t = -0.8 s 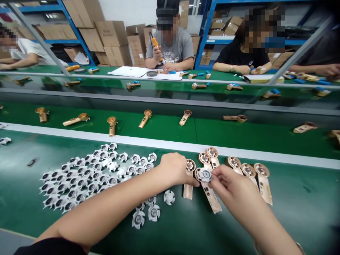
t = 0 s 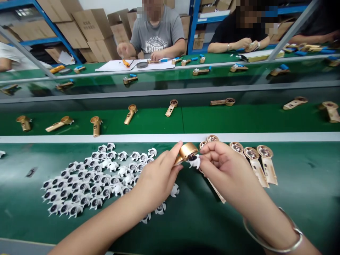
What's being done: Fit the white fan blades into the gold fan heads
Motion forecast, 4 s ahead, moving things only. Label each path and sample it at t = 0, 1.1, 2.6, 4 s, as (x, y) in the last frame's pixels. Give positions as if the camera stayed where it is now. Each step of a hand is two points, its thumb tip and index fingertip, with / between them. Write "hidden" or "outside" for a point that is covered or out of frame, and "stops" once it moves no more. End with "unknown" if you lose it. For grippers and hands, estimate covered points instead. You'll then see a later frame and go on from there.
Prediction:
gold fan housing: (184, 154) (138, 125) (79, 124) (79, 124)
gold fan housing: (216, 191) (216, 191) (176, 162) (188, 166)
white fan blade: (194, 161) (145, 127) (69, 120) (69, 120)
white fan blade: (175, 190) (175, 190) (184, 170) (197, 171)
left hand: (177, 166)/(181, 144) (131, 139)/(139, 120) (178, 170)/(179, 162) (187, 178)/(181, 156)
right hand: (200, 160)/(201, 156) (176, 168)/(168, 163) (196, 173)/(190, 174) (205, 173)/(202, 172)

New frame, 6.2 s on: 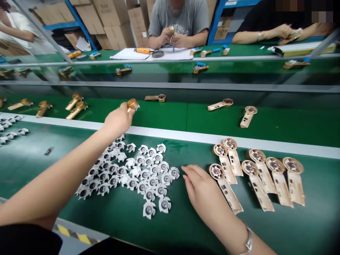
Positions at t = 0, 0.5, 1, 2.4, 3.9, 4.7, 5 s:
gold fan housing: (131, 107) (118, 113) stops
gold fan housing: (155, 98) (151, 96) (185, 132) (238, 177) (155, 111) stops
gold fan housing: (220, 105) (220, 105) (220, 105) (220, 105) (233, 157) (247, 171) (241, 171)
white fan blade: (137, 108) (129, 110) stops
white fan blade: (174, 173) (175, 176) (201, 168) (192, 175) (97, 102) stops
left hand: (133, 112)/(128, 110) (151, 102)/(150, 91) (181, 137)/(179, 134) (182, 177)/(205, 156) (197, 165)/(202, 144) (194, 170)/(204, 154) (186, 170)/(203, 156)
right hand: (189, 176)/(181, 169) (184, 172)/(177, 176) (210, 171)/(205, 170) (218, 171)/(220, 166) (227, 167)/(225, 166) (224, 167)/(228, 166) (223, 170)/(231, 168)

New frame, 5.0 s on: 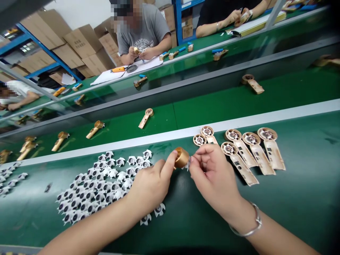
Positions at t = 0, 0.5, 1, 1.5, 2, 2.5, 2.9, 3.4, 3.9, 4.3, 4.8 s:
gold fan housing: (180, 159) (178, 160) (183, 163) (185, 164) (81, 123) (49, 143) stops
gold fan housing: (146, 118) (146, 118) (146, 118) (146, 118) (146, 118) (101, 124) (129, 134) (123, 150) (94, 168) (128, 125) (122, 128)
white fan blade: (188, 164) (188, 166) (191, 170) (194, 171) (91, 121) (74, 131) stops
white fan blade: hidden hidden hidden hidden (151, 172) (145, 175) (132, 148) (82, 163) hidden (133, 124) (97, 131)
white fan blade: (153, 198) (153, 198) (153, 198) (153, 198) (153, 198) (153, 198) (153, 198) (153, 198) (153, 198) (153, 198) (176, 218)
left hand: (165, 169)/(174, 153) (173, 176)/(176, 156) (168, 174)/(175, 155) (166, 176)/(177, 157) (99, 126)/(91, 121) (118, 125)/(114, 122) (141, 141)/(140, 134) (142, 158)/(143, 135) (137, 167)/(146, 142) (137, 125)/(132, 118) (222, 174)/(189, 168)
right hand: (192, 161)/(196, 156) (195, 162)/(202, 157) (197, 162)/(205, 158) (198, 160)/(204, 156) (162, 169)/(157, 169) (155, 168)/(152, 174) (157, 141)/(156, 142) (156, 146)/(155, 144) (156, 139)/(160, 133) (163, 192)/(155, 195) (182, 204)/(179, 211)

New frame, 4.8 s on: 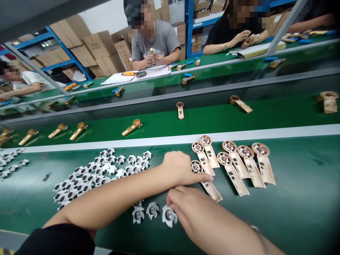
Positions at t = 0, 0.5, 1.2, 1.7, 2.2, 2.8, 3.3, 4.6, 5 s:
gold fan housing: (206, 181) (177, 162) (185, 158) (189, 161) (151, 131) (68, 130) stops
gold fan housing: (181, 110) (181, 110) (181, 110) (181, 110) (181, 110) (146, 113) (162, 129) (187, 162) (183, 167)
white fan blade: (169, 216) (192, 169) (193, 166) (194, 167) (154, 133) (121, 125) stops
white fan blade: (152, 210) (152, 210) (152, 210) (152, 210) (152, 210) (156, 208) (187, 165) (194, 166) (190, 168)
left hand: (215, 180)/(186, 172) (178, 170)/(171, 159) (179, 167)/(182, 146) (175, 166)/(182, 156) (148, 136)/(147, 123) (150, 116)/(141, 112) (161, 139)/(160, 136) (174, 176)/(179, 154) (177, 187)/(178, 165)
right hand: (176, 204)/(173, 210) (199, 166)/(194, 171) (198, 164)/(198, 160) (197, 162)/(199, 152) (171, 187)/(164, 183) (164, 202)/(162, 212) (192, 164)/(191, 165) (198, 165)/(200, 157) (193, 173)/(188, 168)

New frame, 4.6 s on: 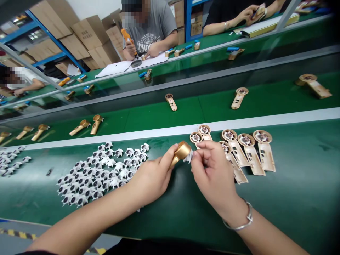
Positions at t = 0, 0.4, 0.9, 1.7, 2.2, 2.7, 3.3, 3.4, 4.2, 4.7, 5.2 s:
gold fan housing: (180, 153) (176, 157) (170, 160) (112, 116) (70, 127) stops
gold fan housing: (171, 102) (171, 102) (171, 102) (171, 102) (136, 104) (140, 116) (137, 136) (139, 141) (112, 118) stops
gold fan housing: (240, 98) (240, 98) (240, 98) (240, 98) (240, 98) (240, 98) (240, 98) (240, 98) (240, 98) (172, 122) (178, 144)
white fan blade: (189, 157) (183, 158) (177, 162) (117, 115) (79, 122) stops
white fan blade: (144, 148) (144, 148) (144, 148) (144, 148) (143, 148) (165, 131) (159, 139) (157, 141) (138, 126) (125, 114) (125, 114)
white fan blade: hidden hidden hidden hidden (136, 179) (136, 179) hidden hidden (136, 184) (187, 143) (186, 148)
left hand: (170, 167)/(175, 145) (174, 177)/(175, 156) (173, 184)/(175, 166) (127, 124)/(119, 116) (146, 105)/(139, 110) (150, 131)/(154, 115) (152, 151)/(158, 130) (153, 155)/(159, 135) (159, 108)/(149, 105) (173, 129)/(172, 122) (174, 151)/(179, 134)
right hand: (195, 155)/(197, 147) (189, 163)/(184, 159) (187, 176)/(179, 167) (163, 163)/(158, 161) (151, 146)/(150, 150) (172, 129)/(172, 130) (170, 137)/(169, 136) (168, 135)/(167, 129) (144, 179)/(140, 181) (191, 143)/(188, 139) (193, 148)/(193, 138)

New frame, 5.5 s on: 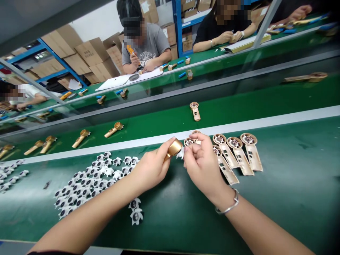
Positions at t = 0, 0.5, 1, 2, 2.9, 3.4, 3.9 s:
gold fan housing: (174, 148) (177, 150) (172, 149) (159, 156) (149, 159) (149, 160) (127, 129)
white fan blade: (180, 153) (182, 157) (182, 155) (171, 162) (163, 162) (162, 163) (136, 129)
left hand: (167, 157)/(173, 139) (162, 155)/(178, 140) (162, 157)/(177, 142) (170, 167)/(172, 160) (160, 173)/(159, 151) (159, 174)/(159, 152) (135, 134)/(129, 125)
right hand: (187, 149)/(188, 138) (185, 147)/(189, 135) (187, 148)/(192, 135) (172, 164)/(167, 145) (170, 173)/(170, 161) (171, 172)/(169, 163) (159, 180)/(158, 172)

